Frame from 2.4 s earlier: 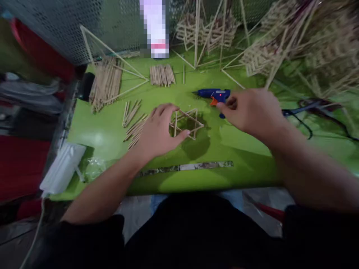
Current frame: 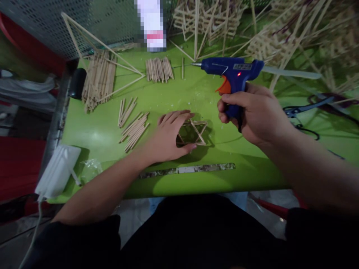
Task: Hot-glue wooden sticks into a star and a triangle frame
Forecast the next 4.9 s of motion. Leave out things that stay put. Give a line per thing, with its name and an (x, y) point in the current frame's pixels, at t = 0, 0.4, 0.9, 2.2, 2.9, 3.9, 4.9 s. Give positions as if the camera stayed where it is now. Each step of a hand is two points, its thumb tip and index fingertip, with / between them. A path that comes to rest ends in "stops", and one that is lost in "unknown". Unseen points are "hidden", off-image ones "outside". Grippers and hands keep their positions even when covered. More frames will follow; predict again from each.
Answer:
blue hot glue gun: (234, 73) (236, 70) hidden (238, 103) (238, 106) (230, 114) (229, 115)
left hand: (196, 147)/(195, 116) (194, 145)/(194, 116) (195, 146)/(190, 106) (198, 146)/(191, 113) (198, 146)/(189, 112) (197, 147)/(187, 109) (197, 147)/(189, 109)

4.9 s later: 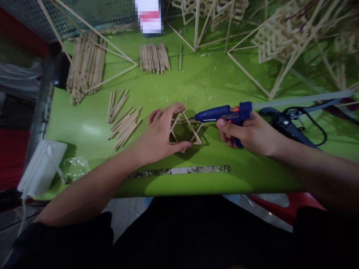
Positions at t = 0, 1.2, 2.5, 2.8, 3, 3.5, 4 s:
blue hot glue gun: (228, 115) (211, 112) stops
right hand: (207, 125)/(222, 133) (196, 119)/(207, 129) (195, 121)/(208, 127) unknown

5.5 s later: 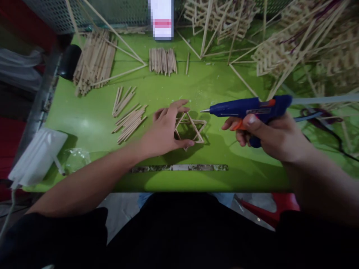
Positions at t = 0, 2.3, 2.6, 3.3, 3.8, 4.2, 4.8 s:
blue hot glue gun: (254, 111) hidden hidden (286, 96) (288, 96) (286, 96) (277, 99)
left hand: (198, 147)/(190, 104) (195, 145)/(189, 104) (197, 146)/(188, 103) (192, 146)/(188, 104) (192, 146)/(189, 104) (191, 139)/(191, 106) (190, 138)/(193, 108)

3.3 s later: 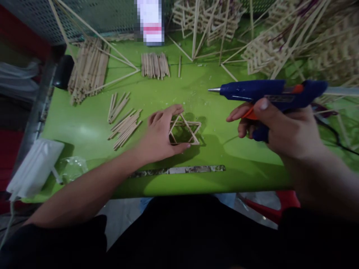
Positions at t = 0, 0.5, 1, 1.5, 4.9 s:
blue hot glue gun: (272, 96) (274, 95) (273, 95) (264, 98) hidden
left hand: (188, 149)/(181, 107) (188, 148)/(182, 107) (187, 141)/(184, 109) (185, 140)/(186, 110) (179, 129)/(181, 110)

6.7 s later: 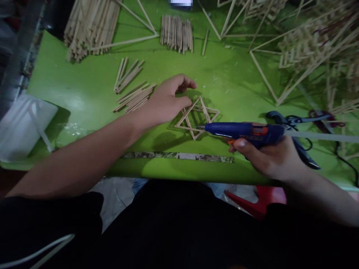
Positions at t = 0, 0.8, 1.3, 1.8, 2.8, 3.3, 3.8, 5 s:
blue hot glue gun: hidden (238, 136) (236, 137) (236, 137) (238, 139) hidden hidden (231, 108)
left hand: (195, 99)/(197, 90) (195, 108)/(199, 91) (192, 104)/(199, 91) (193, 104)/(198, 90) (192, 103)/(198, 91) (189, 96)/(194, 86) (177, 94)/(185, 83) (186, 98)/(183, 90)

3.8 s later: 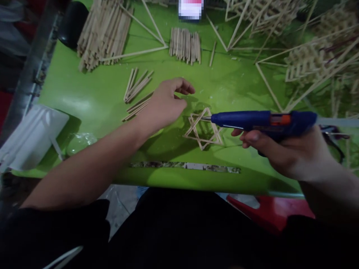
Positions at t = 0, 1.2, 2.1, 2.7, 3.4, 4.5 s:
blue hot glue gun: hidden (241, 123) (239, 124) (238, 126) (306, 97) (252, 84)
left hand: (186, 105)/(194, 95) (194, 109)/(192, 102) (194, 107)/(192, 102) (194, 107)/(192, 102) (191, 102)/(191, 100) (189, 120)/(190, 118)

